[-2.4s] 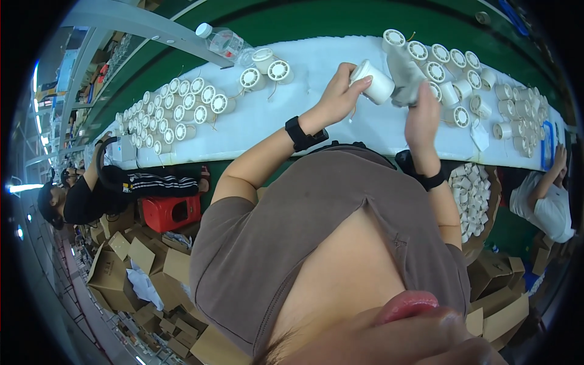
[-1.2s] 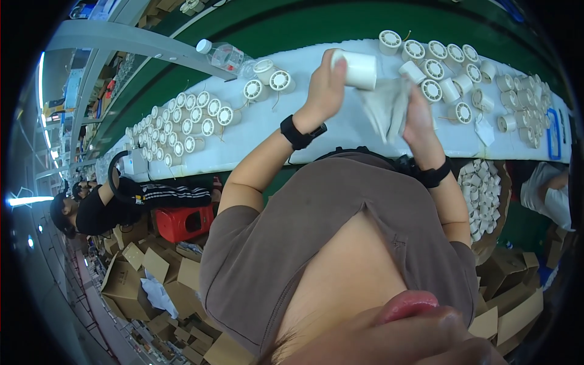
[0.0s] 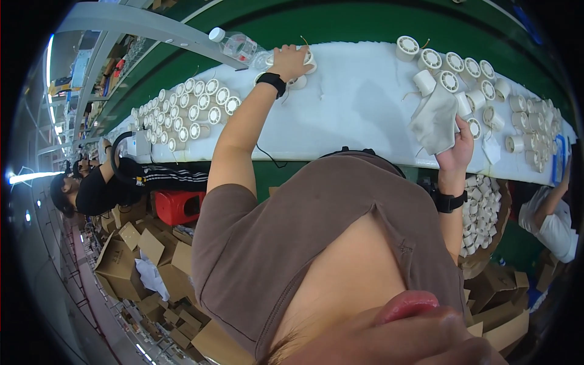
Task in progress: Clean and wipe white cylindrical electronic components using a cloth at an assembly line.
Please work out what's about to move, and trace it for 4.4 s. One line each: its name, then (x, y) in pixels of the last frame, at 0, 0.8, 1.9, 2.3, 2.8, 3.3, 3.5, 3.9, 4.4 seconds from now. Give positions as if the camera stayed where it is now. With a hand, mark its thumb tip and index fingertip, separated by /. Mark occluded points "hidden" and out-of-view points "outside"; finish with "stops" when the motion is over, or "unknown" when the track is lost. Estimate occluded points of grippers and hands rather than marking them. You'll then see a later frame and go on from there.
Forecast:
grey-white wiping cloth: (435, 120) (457, 116) (440, 95) (401, 97) (451, 107) (408, 137) (438, 137) (374, 101) (405, 136)
white cylindrical component: (407, 47) (405, 48) (393, 91) (395, 93) (403, 86) (410, 104) (393, 93) (370, 99) (331, 88)
left hand: (314, 64)/(305, 45) (411, 67)/(400, 44) (383, 66)/(395, 74) (393, 82)/(389, 75) (386, 72)/(398, 82) (403, 110)/(398, 71) (393, 108)/(394, 64) (382, 117)/(379, 59) (337, 97)/(344, 71)
right hand: (461, 118)/(444, 102) (473, 120)/(463, 101) (434, 107)/(426, 96) (412, 94)/(405, 80) (457, 101)/(441, 87) (414, 115)/(404, 99) (445, 126)/(435, 109) (400, 113)/(400, 102) (425, 132)/(411, 118)

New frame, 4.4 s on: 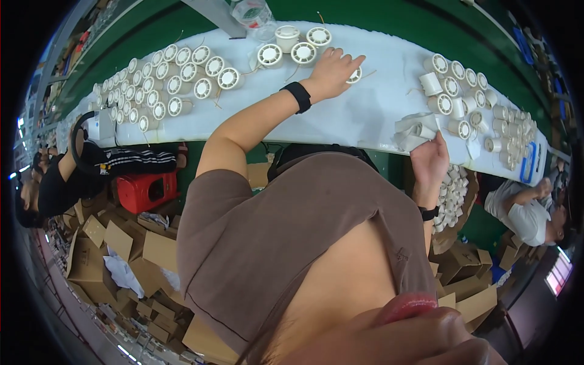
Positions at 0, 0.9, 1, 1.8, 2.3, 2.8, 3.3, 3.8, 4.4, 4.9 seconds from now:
grey-white wiping cloth: (415, 130) (481, 146) (482, 145) (424, 98) (469, 118) (417, 124) (452, 91) (435, 136) (473, 149) (466, 144)
white cylindrical component: (351, 73) (331, 64) stops
white cylindrical component: (438, 64) (433, 62) (434, 62) (418, 93) (415, 88) (427, 102) (428, 88) (441, 105) (351, 40) (350, 56)
left hand: (348, 81)/(363, 58) (429, 71)/(429, 52) (430, 71)/(429, 51) (416, 108)/(414, 77) (414, 76)/(414, 79) (425, 98)/(417, 78) (411, 66)/(423, 75) (431, 116)/(437, 79) (356, 52)/(349, 28) (350, 69)/(348, 43)
right hand: (435, 131)/(423, 116) (495, 148)/(492, 133) (494, 148)/(492, 135) (427, 108)/(426, 92) (486, 124)/(479, 111) (437, 95)/(423, 84) (465, 99)/(455, 76) (435, 131)/(429, 115) (483, 147)/(475, 131) (464, 152)/(463, 139)

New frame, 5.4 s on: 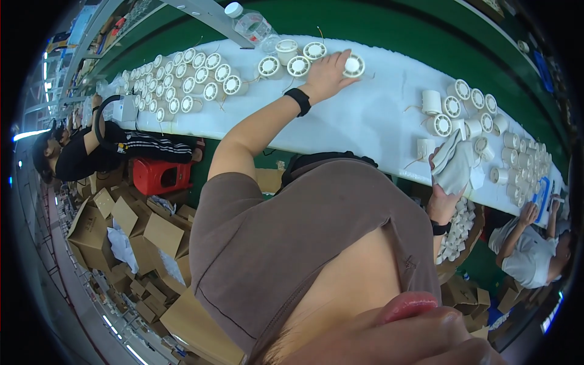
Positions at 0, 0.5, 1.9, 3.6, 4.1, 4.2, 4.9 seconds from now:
grey-white wiping cloth: (454, 162) (455, 157) hidden (434, 136) (437, 145) (436, 142) (431, 151)
white cylindrical component: (315, 52) hidden (318, 56) (342, 19) outside (299, 1) (299, 1)
white cylindrical component: (352, 67) outside outside outside outside hidden hidden
white cylindrical component: (287, 50) hidden hidden hidden (290, 6) (267, 12) (267, 12)
left hand: (356, 78)/(348, 50) (337, 12)/outside (329, 69)/(317, 47) (359, 39)/(340, 14) (330, 13)/outside (327, 27)/(311, 5) (298, 68)/(294, 51)
right hand: (433, 176)/(455, 162) (434, 190)/(444, 177) (422, 156)/(432, 144) (427, 155)/(446, 140) (424, 171)/(446, 156) (423, 168)/(445, 152) (417, 175)/(443, 156)

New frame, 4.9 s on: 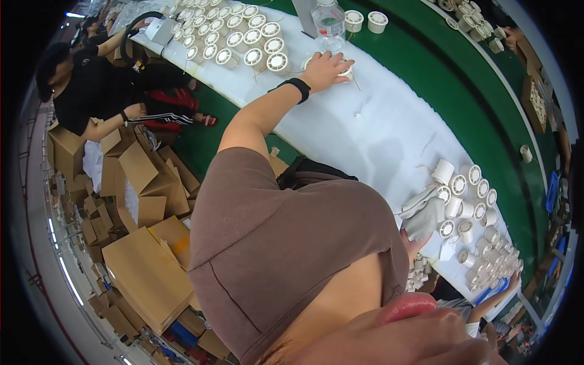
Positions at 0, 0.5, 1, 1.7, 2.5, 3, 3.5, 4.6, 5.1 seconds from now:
grey-white wiping cloth: (422, 213) (425, 215) (430, 214) (438, 204) (426, 208) (425, 209) (430, 235) (446, 218) (421, 202)
white cylindrical component: (311, 65) (373, 42) (359, 27) hidden hidden hidden hidden hidden hidden
white cylindrical component: (344, 71) (404, 49) (373, 25) (373, 25) (373, 25) hidden hidden hidden hidden
white cylindrical component: (277, 62) (277, 62) (277, 62) (282, 47) (396, 62) (367, 19) hidden hidden hidden
white cylindrical component: (274, 47) (274, 47) (274, 47) (274, 47) (386, 52) (354, 28) hidden hidden hidden
white cylindrical component: (443, 171) (443, 171) (443, 171) (443, 171) (443, 171) (443, 171) (443, 171) (431, 177) (426, 194)
left hand: (346, 80)/(352, 63) (406, 61)/(409, 45) (395, 67)/(397, 47) (296, 52)/(286, 36) (399, 76)/(401, 55) (394, 43)/(391, 21) (396, 153)/(407, 138) (423, 190)/(433, 166) (415, 198)/(431, 176)
right hand: (401, 227)/(430, 222) (403, 230)/(430, 228) (408, 235)/(429, 233) (431, 221)/(440, 216) (405, 223)/(428, 217) (404, 225)/(431, 216) (406, 241)/(436, 245) (448, 217)/(456, 203) (441, 181)/(429, 166)

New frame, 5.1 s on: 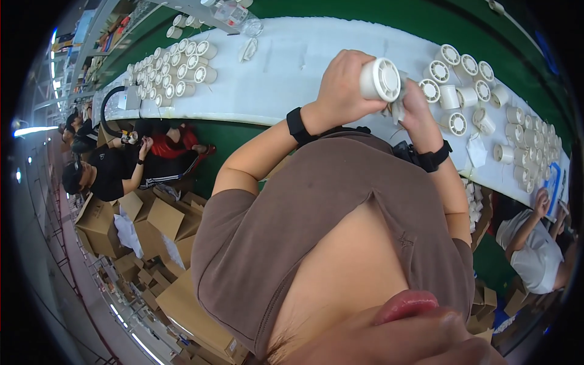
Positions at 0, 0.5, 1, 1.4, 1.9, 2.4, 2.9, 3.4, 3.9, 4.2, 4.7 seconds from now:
grey-white wiping cloth: (398, 102) (361, 72) (426, 64) (387, 53) (383, 61) (396, 93) (365, 57) (385, 91) (442, 105) (466, 122) (468, 173)
white cylindrical component: (380, 80) (366, 60) (351, 41) (372, 47) (382, 47) (391, 75) (362, 66) (377, 57) (256, 63) stops
left hand: (383, 98)/(374, 62) (380, 97)/(370, 66) (363, 46)/(350, 28) (357, 32)/(366, 32) (365, 49)/(363, 43) (384, 67)/(385, 51) (355, 43)/(376, 63) (369, 59)/(363, 39) (266, 57)/(255, 47) (364, 79)/(363, 60) (412, 126)/(426, 121)
right hand: (400, 67)/(381, 63) (374, 63)/(367, 48) (439, 55)/(417, 38) (406, 46)/(396, 29) (395, 45)/(383, 42) (386, 51)/(368, 57) (407, 41)/(391, 22) (379, 77)/(369, 81) (463, 104)/(450, 86) (484, 126)/(477, 107) (483, 176)/(481, 159)

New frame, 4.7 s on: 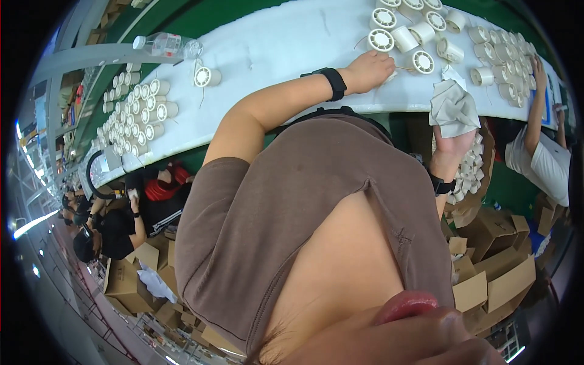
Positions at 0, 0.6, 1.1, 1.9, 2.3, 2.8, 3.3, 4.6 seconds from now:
grey-white wiping cloth: (454, 108) (386, 53) (385, 44) (419, 29) (403, 26) (371, 35) (424, 32) (358, 38)
white cylindrical component: (387, 69) (377, 69) (363, 30) (397, 29) (382, 22) (362, 28) (363, 22) (375, 25)
left hand: (381, 81)/(393, 71) (379, 84)/(378, 52) (381, 45)/(356, 11) (379, 33)/(375, 19) (378, 17)/(365, 7) (358, 21)/(360, 17) (335, 3)/(370, 26) (348, 17)/(369, 34)
right hand: (470, 105)/(462, 89) (392, 46)/(379, 48) (400, 30)/(387, 22) (429, 21)/(413, 11) (415, 15)/(400, 6) (374, 22)/(370, 24) (436, 18)/(413, 4) (380, 35)/(380, 27)

